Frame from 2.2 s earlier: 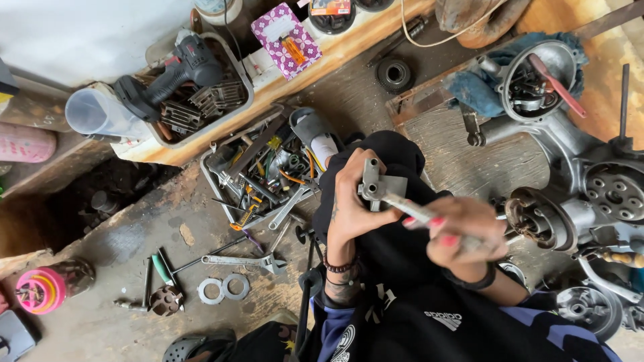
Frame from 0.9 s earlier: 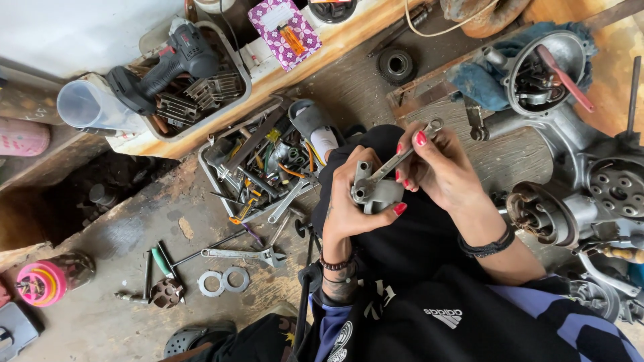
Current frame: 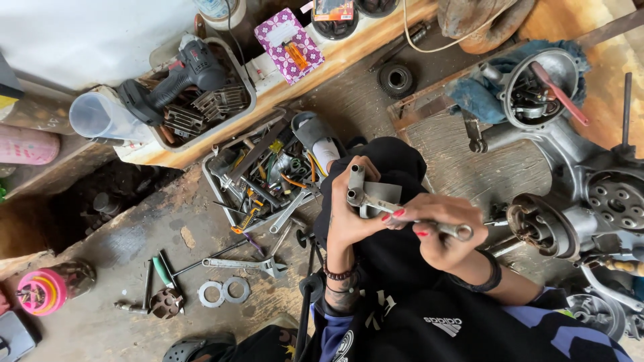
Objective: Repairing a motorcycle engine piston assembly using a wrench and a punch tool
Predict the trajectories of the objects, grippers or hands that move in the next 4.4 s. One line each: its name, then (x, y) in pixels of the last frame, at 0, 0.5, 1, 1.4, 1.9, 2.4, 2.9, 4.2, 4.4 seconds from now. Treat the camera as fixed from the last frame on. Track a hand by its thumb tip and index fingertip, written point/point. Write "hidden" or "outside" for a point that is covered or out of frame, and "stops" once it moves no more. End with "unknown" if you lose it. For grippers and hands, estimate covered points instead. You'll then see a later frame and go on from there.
grey metal engine part: (373, 194) (367, 191) (353, 191) (361, 190) (372, 200) (372, 203) (380, 193) (359, 197) (355, 189)
steel combination wrench: (413, 216) (396, 230) (450, 193) (402, 191) (410, 190) (409, 192) (413, 184) (394, 187) (393, 178)
left hand: (401, 212)/(373, 191) (398, 198)/(368, 188) (374, 198)/(358, 186) (386, 203)/(369, 185) (391, 215)/(381, 179) (392, 217)/(381, 191) (402, 199)/(372, 197) (383, 200)/(362, 186) (386, 193)/(364, 173)
right hand: (417, 232)/(402, 219) (401, 247)/(377, 227) (456, 202)/(442, 197) (415, 195)/(394, 186) (404, 196)/(401, 186) (401, 204)/(396, 192) (407, 185)/(415, 178) (381, 198)/(388, 182) (383, 193)/(381, 180)

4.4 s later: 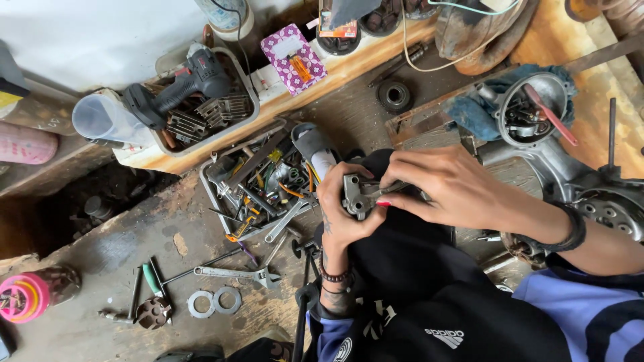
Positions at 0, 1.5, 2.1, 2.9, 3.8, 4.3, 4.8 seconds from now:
grey metal engine part: (361, 195) (370, 197) (370, 199) (372, 197) (360, 194) (396, 156) (406, 155)
steel combination wrench: (399, 185) (409, 193) (396, 206) (392, 205) (543, 118) (529, 123) (516, 128)
left hand: (391, 199)/(370, 180) (394, 203)/(379, 193) (400, 201)/(375, 192) (395, 197)/(373, 193) (326, 174)/(346, 170) (357, 138)/(395, 126) (375, 126)/(434, 122)
right hand: (389, 199)/(387, 187) (403, 205)/(411, 190) (393, 212)/(409, 209) (382, 210)/(403, 209) (542, 127)/(542, 119) (508, 117)/(517, 115) (554, 126)/(558, 116)

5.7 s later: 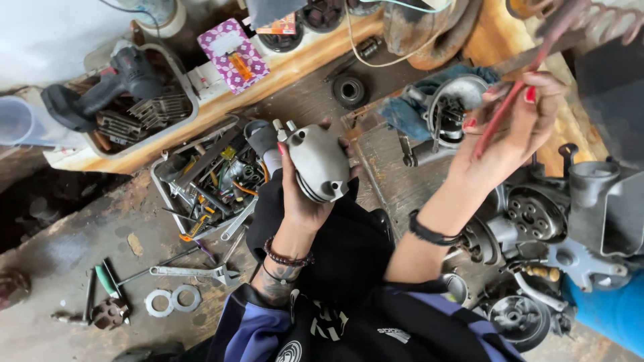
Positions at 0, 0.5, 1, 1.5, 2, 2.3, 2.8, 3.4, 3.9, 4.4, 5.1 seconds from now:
grey metal engine part: (318, 163) (300, 182) (324, 183) (328, 185) (343, 194) (340, 191) stops
long red-handled brush: (525, 78) (416, 136) (369, 135) (385, 135) (426, 144) (432, 130) (399, 141) (402, 145) (402, 148) (386, 160) (410, 132)
left hand: (282, 142)/(326, 126) (266, 166)/(312, 143) (304, 159)/(329, 149) (304, 169)/(321, 163) (316, 176)/(351, 161) (313, 171)/(349, 157) (322, 169)/(351, 160) (315, 173)/(355, 154) (322, 171)/(351, 155) (313, 171)/(351, 153) (317, 169)/(350, 157)
right hand: (527, 96)/(522, 86) (459, 139)/(432, 132) (402, 115)/(376, 134) (404, 118)/(388, 139) (425, 139)/(407, 161) (432, 118)/(410, 143) (415, 126)/(395, 142) (421, 125)/(400, 146) (428, 126)/(403, 149) (410, 139)/(392, 162) (435, 112)/(410, 130)

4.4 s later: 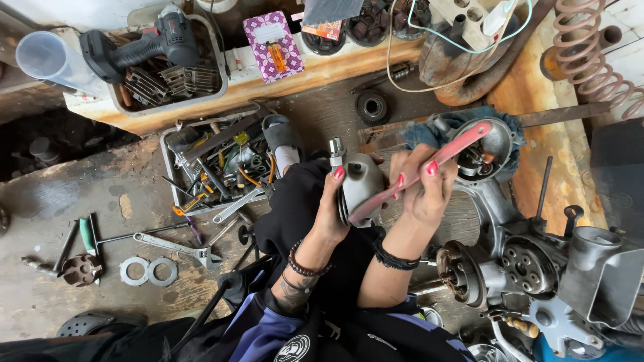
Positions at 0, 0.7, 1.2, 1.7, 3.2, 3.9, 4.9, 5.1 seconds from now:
long red-handled brush: (422, 171) (450, 150) (430, 157) (433, 166) (429, 165) (415, 166) (412, 165) (437, 154)
right hand: (443, 159)/(419, 177) (473, 139)/(443, 151) (454, 145)/(421, 160) (452, 155)/(421, 173) (451, 163)/(414, 173) (433, 162)/(401, 172) (436, 154)/(404, 171) (461, 144)/(427, 153)

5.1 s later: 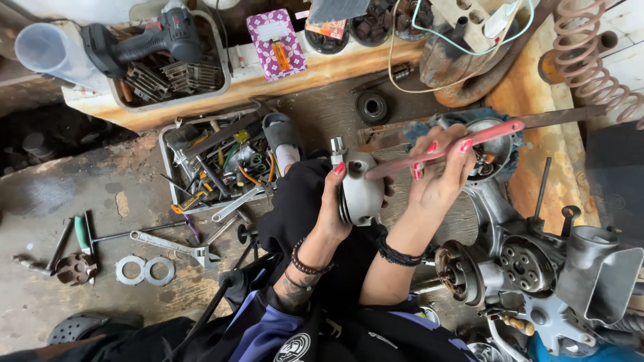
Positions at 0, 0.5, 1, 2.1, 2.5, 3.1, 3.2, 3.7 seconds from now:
grey metal engine part: (361, 188) (371, 200) (369, 208) (368, 198) (338, 198) (341, 196) (336, 196) (332, 201)
long red-handled brush: (445, 150) (458, 155) (466, 186) (487, 211) (452, 219) (433, 200) (406, 203) (379, 197)
left hand: (345, 163)/(381, 161) (363, 168)/(372, 172) (361, 180)/(376, 185) (339, 185)/(369, 175) (313, 179)/(348, 168) (296, 174)/(348, 151) (294, 173)/(344, 154) (301, 169)/(347, 169)
right hand: (469, 140)/(434, 150) (487, 149)/(448, 156) (480, 180)/(436, 188) (500, 211)/(474, 215) (451, 221)/(437, 224) (440, 197)/(411, 200) (413, 199)/(384, 205) (380, 191)/(359, 194)

